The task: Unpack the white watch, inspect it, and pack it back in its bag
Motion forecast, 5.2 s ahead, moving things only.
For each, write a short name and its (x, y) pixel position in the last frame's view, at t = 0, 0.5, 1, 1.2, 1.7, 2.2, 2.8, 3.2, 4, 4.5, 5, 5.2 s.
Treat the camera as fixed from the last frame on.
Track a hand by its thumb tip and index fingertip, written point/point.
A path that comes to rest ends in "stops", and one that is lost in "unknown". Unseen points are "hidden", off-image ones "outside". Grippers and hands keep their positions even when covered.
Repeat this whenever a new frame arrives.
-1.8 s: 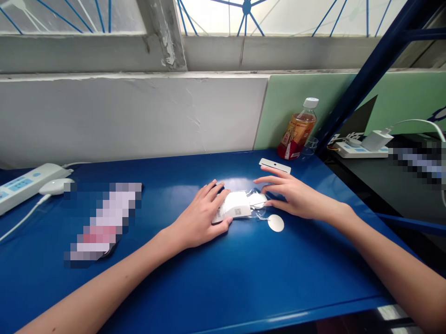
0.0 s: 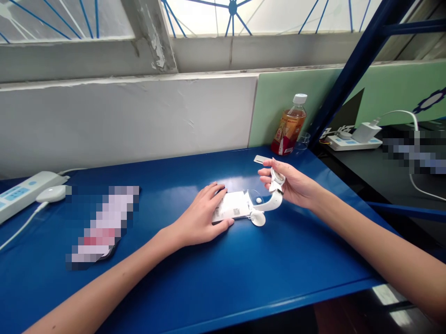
white wristwatch: (277, 185) (254, 170) (235, 171) (233, 173) (231, 170) (233, 168) (232, 170) (232, 170) (237, 164) (239, 170) stops
clear plastic bag with white card and round tag: (233, 206) (222, 194) stops
left hand: (231, 221)/(230, 191) (258, 193)/(263, 197) (241, 186)/(254, 195) (243, 191)/(257, 199) (239, 188)/(253, 197) (239, 187)/(255, 200) (239, 189)/(257, 200) (240, 188)/(257, 200) (244, 187)/(247, 188) (245, 194)/(256, 196) (249, 197)/(260, 199) (248, 197)/(260, 199)
right hand: (267, 160)/(264, 165) (239, 143)/(231, 145) (229, 150)/(207, 152) (233, 150)/(207, 158) (231, 152)/(209, 162) (233, 151)/(210, 160) (236, 147)/(210, 164) (236, 146)/(210, 164) (238, 140)/(232, 152) (230, 158)/(215, 154) (234, 148)/(212, 158) (238, 145)/(212, 158)

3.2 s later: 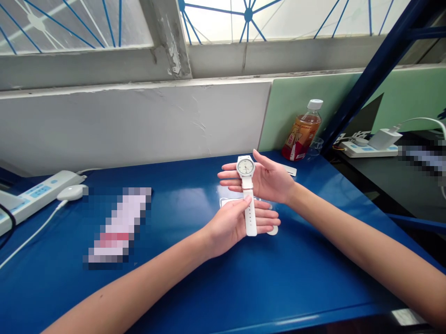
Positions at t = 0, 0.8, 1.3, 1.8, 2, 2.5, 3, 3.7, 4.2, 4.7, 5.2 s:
white wristwatch: (246, 175) (252, 170) (253, 176) (254, 178) (253, 177) (254, 177) (254, 178) (259, 165) (250, 177) (252, 183) (252, 181)
left hand: (253, 194)/(271, 208) (259, 194)/(260, 195) (260, 200)/(270, 203) (264, 205)/(275, 207) (262, 204)/(275, 206) (265, 205)/(278, 206) (267, 208)/(279, 208) (228, 171)/(264, 183) (262, 195)/(262, 193) (263, 194)/(271, 206) (260, 189)/(268, 205)
right hand: (250, 152)/(224, 169) (252, 145)/(246, 157) (244, 163)/(230, 159) (249, 154)/(227, 163) (252, 151)/(227, 163) (255, 147)/(228, 164) (253, 150)/(227, 166) (260, 141)/(259, 151) (247, 153)/(237, 167) (248, 152)/(226, 166) (258, 142)/(229, 163)

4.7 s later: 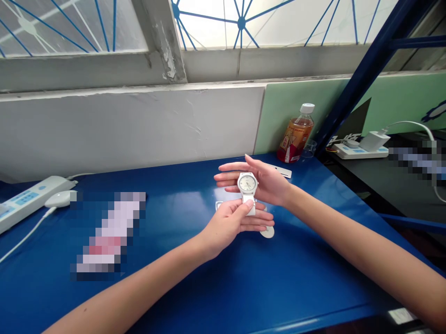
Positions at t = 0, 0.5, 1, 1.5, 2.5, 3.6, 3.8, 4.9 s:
white wristwatch: (247, 186) (247, 185) (246, 184) (246, 184) (254, 197) (262, 195) (261, 196) (253, 205)
clear plastic bag with white card and round tag: (231, 204) (231, 204) (231, 204) (231, 204) (231, 204) (241, 210) stops
left hand: (258, 197)/(266, 209) (255, 192)/(263, 208) (248, 193)/(262, 205) (249, 193)/(262, 205) (245, 205)/(250, 197) (240, 220)/(241, 196) (237, 218)/(240, 196) (242, 222)/(243, 202)
right hand: (242, 156)/(221, 170) (253, 146)/(224, 167) (250, 149)/(224, 166) (251, 148)/(226, 167) (261, 192)/(259, 193) (269, 186)/(270, 188) (268, 188)/(271, 189) (259, 213)/(252, 210)

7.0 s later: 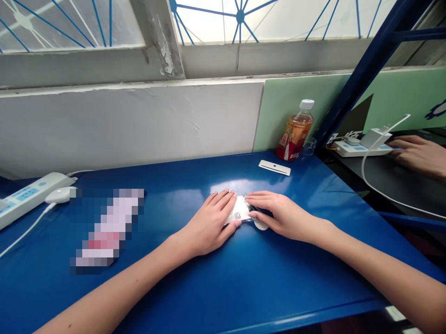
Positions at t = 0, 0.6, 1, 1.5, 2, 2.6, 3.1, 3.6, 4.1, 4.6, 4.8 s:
white wristwatch: hidden hidden hidden hidden hidden hidden hidden (254, 199) (248, 203) stops
clear plastic bag with white card and round tag: (239, 210) (239, 210) (239, 210) (239, 210) (239, 210) (241, 208) (242, 200) (253, 204) (251, 213) (248, 211) (247, 211)
left hand: (240, 223)/(240, 198) (241, 223)/(241, 199) (241, 223)/(242, 199) (241, 223)/(241, 199) (240, 223)/(242, 200) (240, 221)/(243, 197) (233, 212)/(238, 191) (225, 203)/(224, 179) (245, 240)/(242, 190) (240, 227)/(238, 193) (240, 226)/(237, 192)
right hand: (252, 214)/(245, 214) (250, 216)/(245, 202) (252, 217)/(243, 200) (241, 233)/(243, 200) (241, 228)/(241, 200) (262, 194)/(247, 189) (261, 196)/(251, 196) (261, 184)/(257, 184) (254, 189)/(250, 187) (256, 227)/(242, 193) (255, 232)/(243, 189)

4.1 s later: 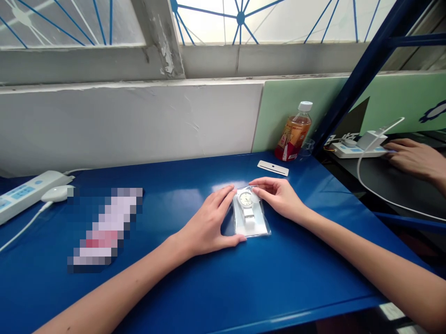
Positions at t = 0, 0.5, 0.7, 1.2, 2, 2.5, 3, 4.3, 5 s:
clear plastic bag with white card and round tag: (249, 212) (247, 211) (245, 211) (247, 210) (247, 210) (247, 210) (242, 203) (241, 205) (241, 201)
left hand: (243, 240)/(241, 190) (239, 227)/(236, 193) (238, 225)/(236, 192) (243, 232)/(237, 192) (243, 232)/(236, 190) (243, 230)/(236, 190) (231, 211)/(230, 195) (234, 222)/(228, 192) (229, 212)/(233, 196)
right hand: (252, 189)/(248, 187) (254, 226)/(241, 193) (253, 232)/(242, 190) (263, 232)/(250, 184) (262, 233)/(251, 185) (262, 230)/(251, 185) (264, 205)/(267, 211) (263, 217)/(252, 185) (264, 209)/(250, 197)

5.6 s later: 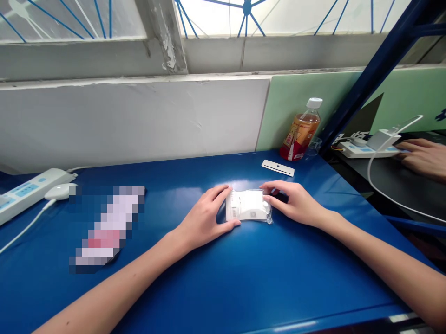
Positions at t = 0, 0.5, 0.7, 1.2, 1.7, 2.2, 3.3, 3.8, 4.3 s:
left hand: (238, 221)/(234, 189) (240, 219)/(231, 188) (240, 221)/(232, 191) (242, 231)/(232, 195) (240, 231)/(232, 198) (248, 223)/(244, 191) (248, 222)/(241, 195) (242, 231)/(234, 193) (237, 223)/(233, 194)
right hand: (266, 197)/(260, 190) (264, 223)/(253, 191) (265, 223)/(255, 188) (270, 230)/(261, 196) (271, 232)/(261, 197) (260, 219)/(249, 192) (269, 202)/(248, 193) (267, 201)/(260, 200) (264, 214)/(254, 200)

